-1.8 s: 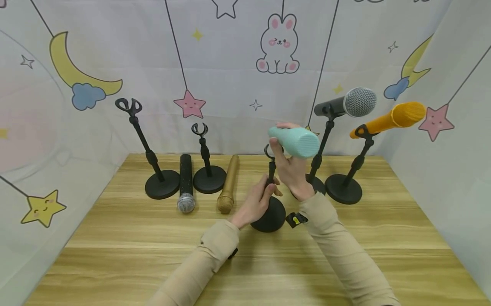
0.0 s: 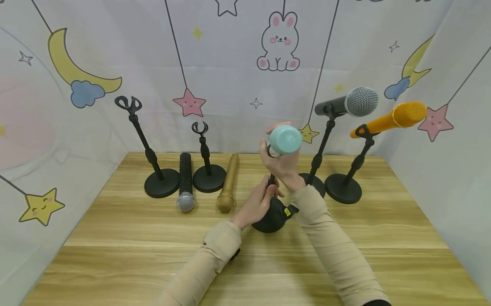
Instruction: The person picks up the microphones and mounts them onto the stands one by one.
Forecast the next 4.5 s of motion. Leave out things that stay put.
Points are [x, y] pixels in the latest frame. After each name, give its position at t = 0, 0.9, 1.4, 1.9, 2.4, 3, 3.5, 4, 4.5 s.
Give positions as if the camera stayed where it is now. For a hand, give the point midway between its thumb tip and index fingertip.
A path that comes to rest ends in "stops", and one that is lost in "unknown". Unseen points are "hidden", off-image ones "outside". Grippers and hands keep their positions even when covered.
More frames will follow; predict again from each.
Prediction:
right hand: [261, 137] [261, 136] [263, 135] [263, 135] [263, 139] [263, 139] [263, 142] [264, 147] [271, 154]

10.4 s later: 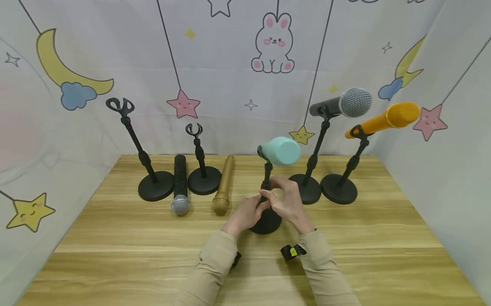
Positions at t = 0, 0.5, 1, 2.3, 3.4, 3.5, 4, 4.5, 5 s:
mint-green microphone: [280, 151] [280, 151] [281, 151] [277, 162] [274, 166] stops
right hand: [257, 188] [252, 183] [249, 172] [244, 176] [250, 184] [253, 187] [256, 189] stops

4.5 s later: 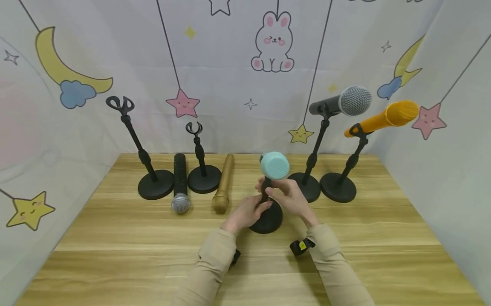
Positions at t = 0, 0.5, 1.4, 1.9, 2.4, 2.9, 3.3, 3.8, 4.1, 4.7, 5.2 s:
mint-green microphone: [274, 165] [273, 165] [272, 165] [272, 165] [273, 163] [276, 147] [277, 138] [277, 132] stops
short black microphone stand: [266, 201] [266, 201] [266, 201] [266, 200] [266, 199] [268, 183] [269, 176] [268, 172] stops
right hand: [258, 186] [258, 187] [258, 188] [257, 186] [257, 187] [259, 175] [260, 168] [260, 162] [261, 160] [260, 160] [270, 161]

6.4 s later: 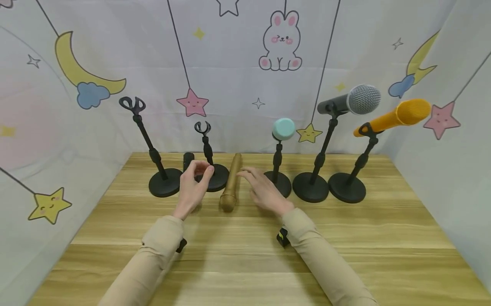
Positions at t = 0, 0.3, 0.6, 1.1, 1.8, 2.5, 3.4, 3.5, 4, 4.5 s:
gold microphone: [232, 184] [232, 184] [232, 184] [231, 183] [233, 183] [239, 182] [253, 186] [254, 184] [256, 185] [260, 181]
short black microphone stand: [209, 160] [209, 160] [209, 160] [209, 160] [209, 160] [209, 160] [210, 160] [210, 160] [211, 161] [219, 170]
left hand: [208, 166] [196, 161] [191, 159] [192, 161] [192, 161] [198, 156] [203, 150] [203, 150] [206, 150] [217, 157]
right hand: [241, 180] [234, 182] [228, 186] [227, 186] [228, 184] [231, 184] [242, 184] [242, 183] [243, 182] [246, 178]

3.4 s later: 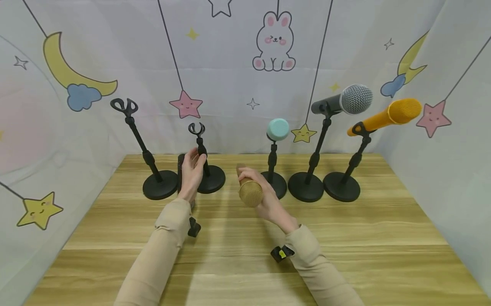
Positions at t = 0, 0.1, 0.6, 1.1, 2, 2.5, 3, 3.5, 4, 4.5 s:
gold microphone: [248, 187] [248, 185] [250, 185] [254, 182] [262, 174] [266, 170] [251, 164] [244, 169] [243, 163] [245, 163]
short black microphone stand: [205, 162] [205, 162] [206, 162] [214, 171] [234, 192] [243, 201] stops
left hand: [197, 151] [198, 151] [200, 151] [212, 158] [235, 180] [244, 188] [246, 192] [247, 189] [246, 193] [246, 193]

